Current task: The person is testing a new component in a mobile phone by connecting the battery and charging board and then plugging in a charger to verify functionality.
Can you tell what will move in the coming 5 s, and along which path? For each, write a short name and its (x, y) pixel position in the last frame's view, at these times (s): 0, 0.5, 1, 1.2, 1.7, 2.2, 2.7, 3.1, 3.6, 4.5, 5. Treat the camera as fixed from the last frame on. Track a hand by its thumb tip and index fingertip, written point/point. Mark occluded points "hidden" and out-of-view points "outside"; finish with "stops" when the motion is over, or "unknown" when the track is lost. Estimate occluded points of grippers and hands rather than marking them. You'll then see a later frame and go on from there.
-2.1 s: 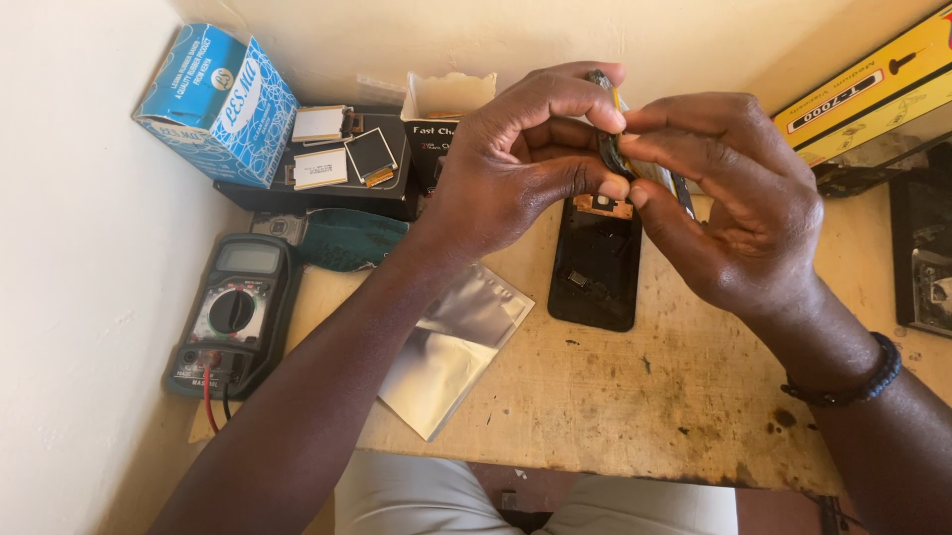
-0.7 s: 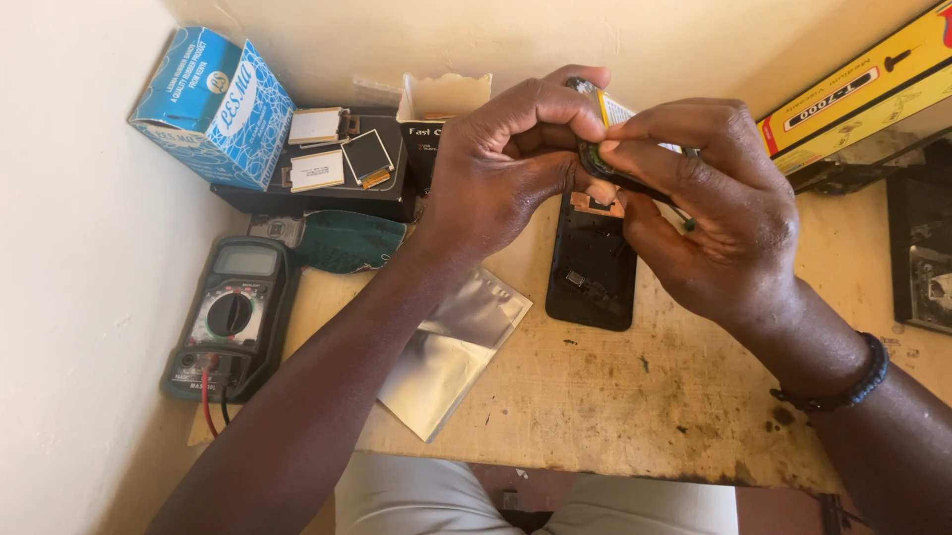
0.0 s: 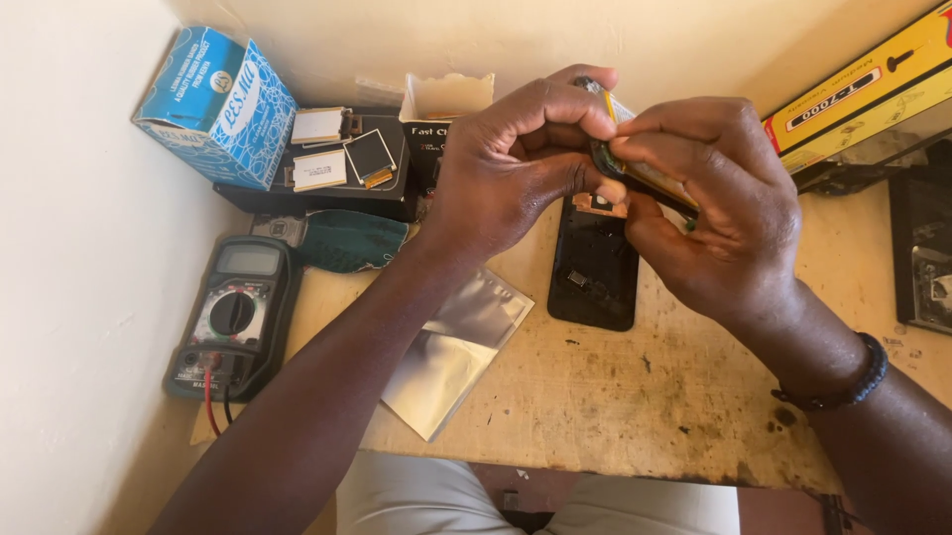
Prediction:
smartphone with exposed battery: (634, 152) (633, 138) (633, 158) (634, 170) (649, 129) (602, 108) (590, 116) (588, 126) (566, 115) stops
black charger cable: hidden hidden hidden hidden hidden (940, 142) (742, 220) (714, 199) (726, 125) (721, 136) (717, 147)
left hand: (608, 176)/(604, 131) (615, 152)/(614, 106) (639, 177)/(636, 144) (640, 185)/(642, 153) (638, 182)/(610, 67) (658, 147)/(659, 166) (627, 159)/(604, 178) (606, 150)/(627, 141) (590, 135)/(619, 122) (587, 140)/(608, 133) (593, 149)/(565, 149)
right hand: (633, 172)/(619, 143) (660, 157)/(674, 139) (654, 176)/(681, 152) (630, 168)/(667, 154) (705, 134)/(748, 102) (693, 133)/(708, 108) (810, 211)/(739, 196) (759, 192)/(709, 191) (718, 134)/(718, 126) (726, 133)/(715, 114) (714, 143)/(713, 131)

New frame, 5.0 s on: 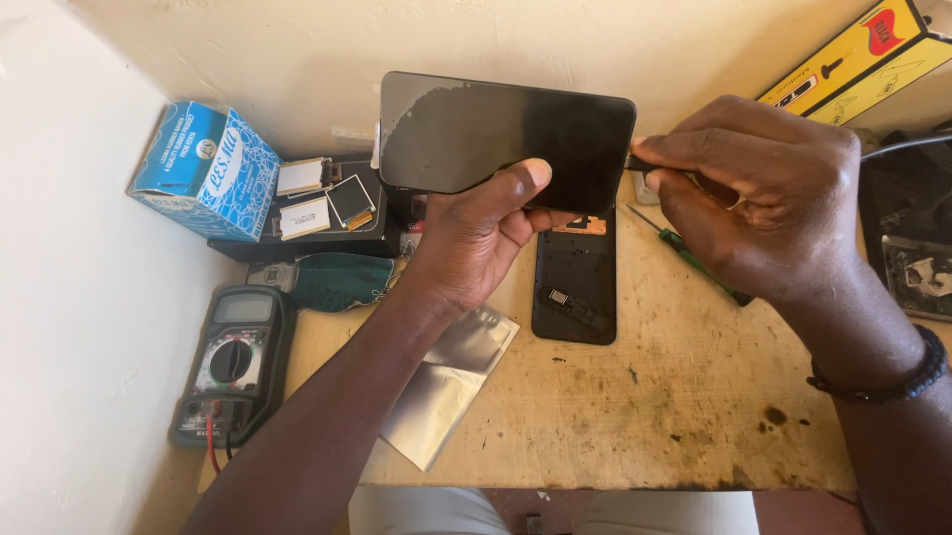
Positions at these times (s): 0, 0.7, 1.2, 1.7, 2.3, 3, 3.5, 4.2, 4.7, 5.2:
left hand: (540, 175)/(512, 178) (541, 176)/(523, 177) (540, 176)/(542, 184) (542, 176)/(543, 185) (542, 177)/(536, 183) (545, 173)/(546, 178) (543, 177)/(537, 186) (550, 176)/(552, 172) (552, 178)/(537, 188) (549, 180)/(531, 187)
right hand: (645, 160)/(642, 150) (632, 159)/(636, 151) (634, 161)/(636, 153) (633, 161)/(636, 152) (633, 161)/(636, 152) (634, 162)/(635, 151) (633, 163)/(636, 152) (640, 160)/(639, 167) (676, 136)/(663, 144) (674, 135)/(662, 147)

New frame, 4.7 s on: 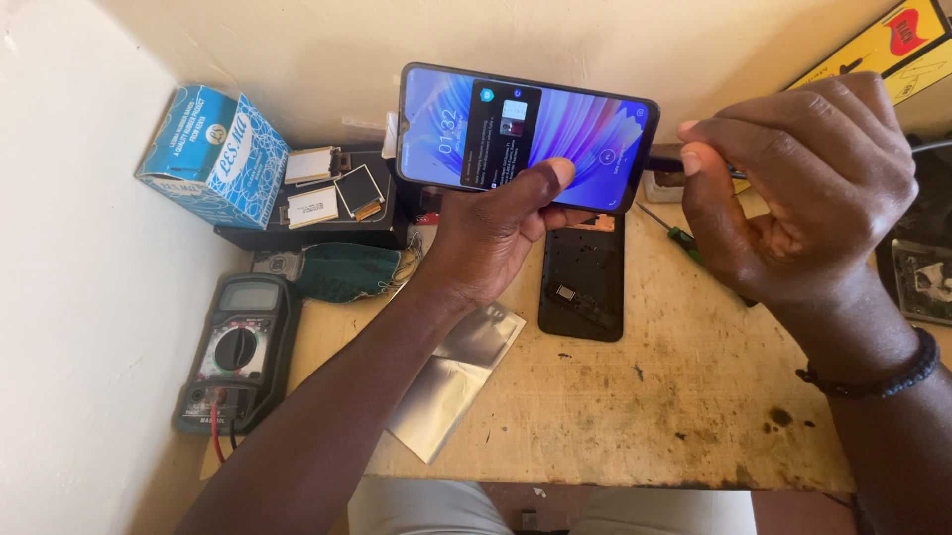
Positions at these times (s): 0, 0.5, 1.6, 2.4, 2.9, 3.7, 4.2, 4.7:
left hand: (567, 171)/(552, 182) (565, 174)/(546, 180) (562, 166)/(558, 150) (561, 168)/(563, 174) (564, 168)/(560, 157) (559, 171)/(527, 218) (566, 168)/(564, 150) (568, 170)/(567, 175)
right hand: (698, 130)/(684, 139) (697, 130)/(683, 142) (646, 160)/(653, 151) (650, 155)/(651, 152) (649, 154)/(651, 156) (653, 158)/(650, 156) (659, 160)/(651, 156) (660, 161)/(657, 155)

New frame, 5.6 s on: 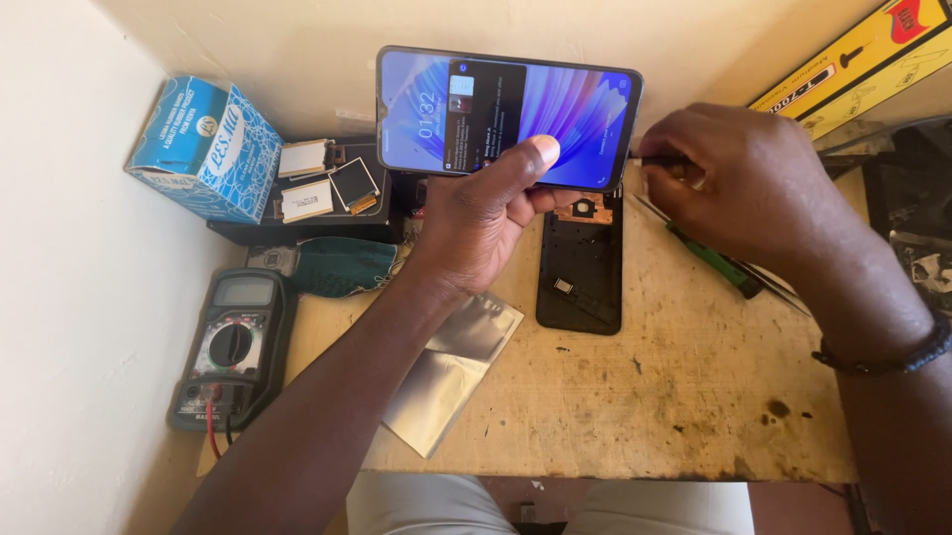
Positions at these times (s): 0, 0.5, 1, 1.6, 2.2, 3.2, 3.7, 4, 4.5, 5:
smartphone with exposed battery: (509, 119) (512, 119) (520, 122) (545, 142) (603, 142) (557, 188) (584, 212) (585, 208) (584, 221) (579, 227)
black charger cable: (659, 160) (686, 191) (684, 214) (815, 203) stops
left hand: (547, 156)/(559, 150) (550, 154)/(560, 160) (558, 161)/(564, 164) (586, 185)/(586, 148) (586, 170)/(561, 122) (579, 182)/(566, 161) (586, 176)/(592, 172) (567, 154)/(552, 157) (550, 188)/(538, 152) (538, 218)/(578, 182)
right hand: (659, 165)/(646, 157) (721, 190)/(706, 185) (704, 185)/(691, 191) (638, 179)/(632, 133) (679, 128)/(687, 127) (635, 170)/(600, 172) (583, 270)/(581, 137) (583, 266)/(590, 136) (588, 273)/(571, 183) (575, 273)/(550, 193)

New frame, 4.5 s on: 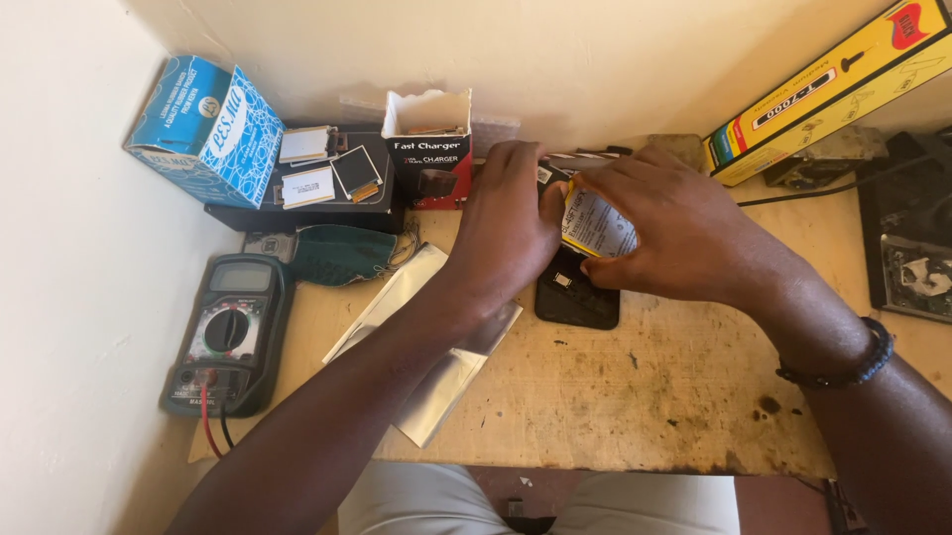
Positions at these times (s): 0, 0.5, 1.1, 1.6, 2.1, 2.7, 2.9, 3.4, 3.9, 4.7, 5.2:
smartphone with exposed battery: (589, 218) (585, 224) (590, 231) (585, 232) (577, 234) (571, 238) (575, 238) (572, 235) stops
left hand: (557, 184)/(545, 148) (544, 214)/(584, 179) (568, 209)/(591, 187) (546, 211)/(592, 197) (539, 208)/(587, 198) (568, 200)/(583, 194) (581, 215)/(586, 196) (563, 205)/(590, 198) (634, 258)/(616, 234) (620, 275)/(605, 263) (630, 309)/(604, 239)
right hand: (592, 271)/(578, 180) (580, 270)/(556, 189) (608, 171)/(601, 172) (606, 197)/(598, 196) (603, 186)/(592, 184) (604, 197)/(590, 195) (604, 197)/(592, 197) (601, 192)/(590, 188) (621, 180)/(615, 188) (650, 242)/(639, 248) (635, 275)/(635, 273)

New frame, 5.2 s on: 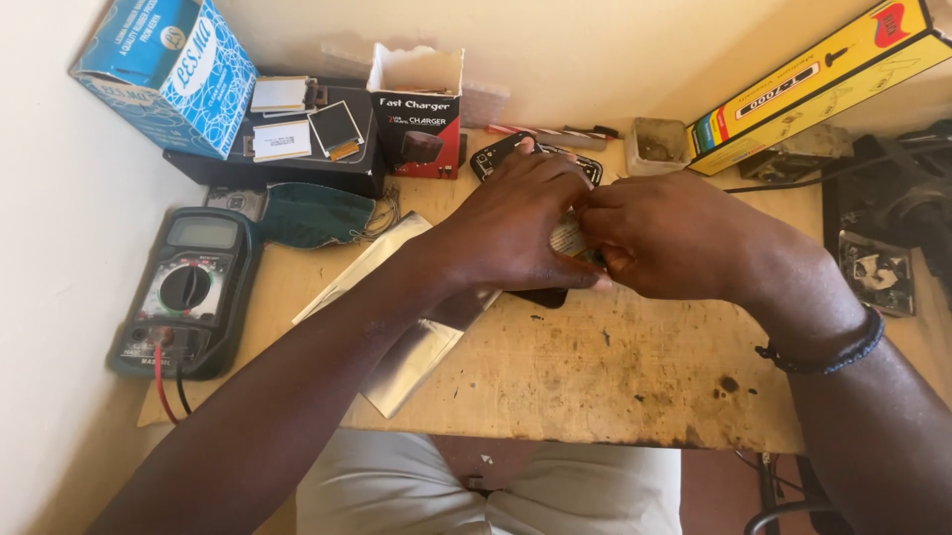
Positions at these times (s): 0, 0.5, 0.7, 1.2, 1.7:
left hand: (608, 288)/(586, 217) (596, 284)/(588, 221) (595, 283)/(587, 223) (588, 274)/(587, 224) (589, 277)/(586, 223)

